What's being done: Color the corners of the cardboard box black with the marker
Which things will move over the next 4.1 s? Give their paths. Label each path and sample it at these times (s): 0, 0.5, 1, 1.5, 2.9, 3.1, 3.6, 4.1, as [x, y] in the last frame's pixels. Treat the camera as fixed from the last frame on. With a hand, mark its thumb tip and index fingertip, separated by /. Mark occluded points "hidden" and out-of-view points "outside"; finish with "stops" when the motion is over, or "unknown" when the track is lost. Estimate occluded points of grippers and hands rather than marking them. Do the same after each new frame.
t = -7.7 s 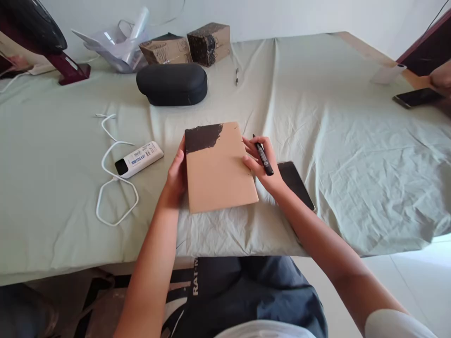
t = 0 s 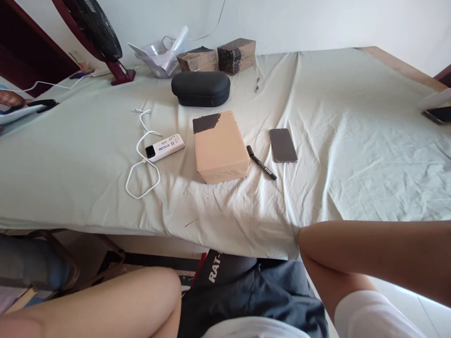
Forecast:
cardboard box with a black-colored corner: [220, 146] [221, 150] [224, 136] [243, 128] [240, 135] [235, 135] [234, 137] [237, 142]

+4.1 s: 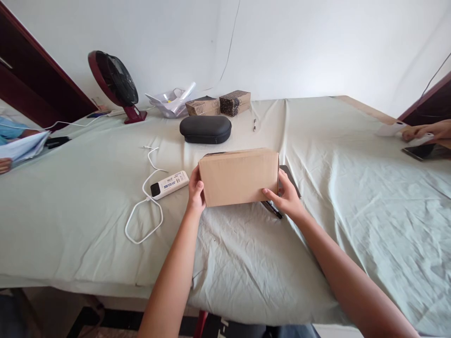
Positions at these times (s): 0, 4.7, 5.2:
cardboard box with a black-colored corner: [239, 177] [216, 192] [232, 176]
right hand: [262, 189]/[269, 163] [259, 205]/[251, 178] [253, 200]/[271, 167]

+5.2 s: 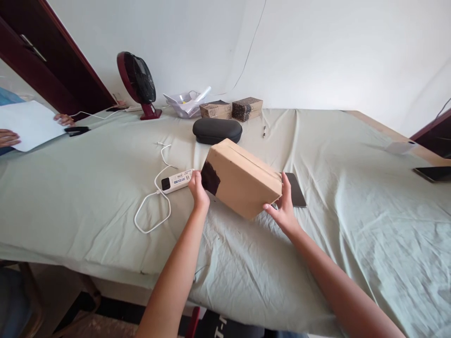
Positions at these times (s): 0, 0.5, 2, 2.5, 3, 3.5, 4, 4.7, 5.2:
cardboard box with a black-colored corner: [242, 178] [230, 184] [241, 203] [248, 213] [249, 217] [249, 217] [249, 218] [249, 233] [257, 224]
black marker: hidden [273, 210] [274, 183] [271, 179] [266, 172] [265, 170] [260, 172] [299, 192] [347, 238]
left hand: [198, 169]/[202, 174] [204, 172]/[212, 170] [209, 172]/[224, 171] [218, 176]/[222, 175] [220, 177]/[225, 177] [221, 177]/[226, 176] [223, 177]/[227, 175] [257, 210]/[233, 180] [270, 250]/[241, 204]
right hand: [261, 203]/[279, 174] [270, 194]/[266, 190] [261, 176]/[261, 174] [257, 168]/[256, 164] [243, 177]/[245, 186] [244, 177]/[247, 186] [239, 177]/[241, 186] [282, 171]/[276, 163] [292, 207]/[279, 208]

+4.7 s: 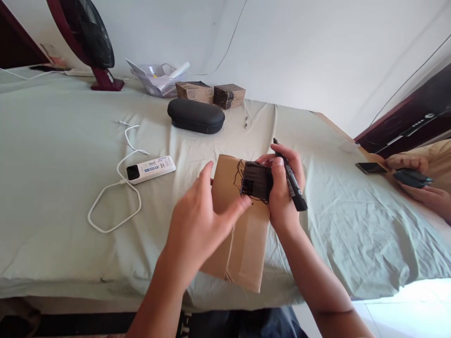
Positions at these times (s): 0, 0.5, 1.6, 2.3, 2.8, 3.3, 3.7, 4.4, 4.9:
cardboard box with a black-colored corner: [240, 222] [248, 214] [251, 210] [247, 231] [243, 229] [239, 228] [232, 220] [224, 215] [216, 209]
black marker: [290, 178] [338, 219] [313, 178] [291, 148] [281, 149] [279, 148] [283, 152] [286, 156] [272, 175]
left hand: [249, 198]/[221, 167] [257, 237]/[231, 192] [253, 243]/[230, 195] [248, 271]/[215, 227] unknown
right hand: [276, 158]/[269, 150] [287, 193]/[273, 195] [274, 166]/[270, 176] [263, 159]/[268, 170] [259, 160]/[264, 169] [263, 157]/[269, 168] [269, 157]/[274, 166] [261, 153]/[264, 163] [244, 170]/[246, 180]

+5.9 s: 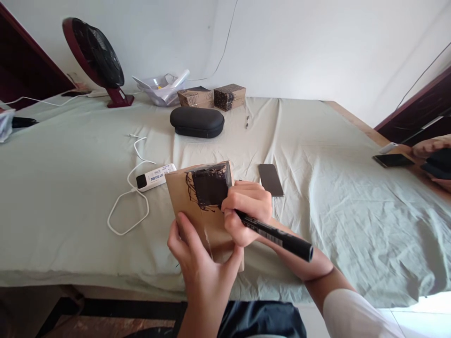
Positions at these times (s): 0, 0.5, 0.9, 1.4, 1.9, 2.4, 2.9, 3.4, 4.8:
cardboard box with a black-colored corner: [204, 211] [207, 208] [202, 210] [215, 199] [227, 192] [230, 183] stops
black marker: [266, 232] [274, 235] [309, 180] [253, 191] [274, 184] [275, 198] [279, 219] [274, 236] hidden
black marker cap: hidden hidden [242, 183] [244, 178] [263, 170] [249, 177] [231, 195] [244, 216] hidden
left hand: [236, 238]/[180, 214] [237, 234]/[184, 209] [228, 234]/[172, 209] [233, 216]/[195, 188] [212, 198]/[204, 186] [216, 176]/[215, 167] [227, 185]/[230, 188] [239, 212]/[242, 201] [198, 188]/[198, 184]
right hand: [231, 213]/[232, 222] [238, 209]/[245, 218] [290, 152]/[269, 152] [250, 185]/[246, 180] [265, 177]/[266, 172] [252, 185]/[254, 179] [256, 208]/[254, 200] [252, 220]/[243, 216] unknown

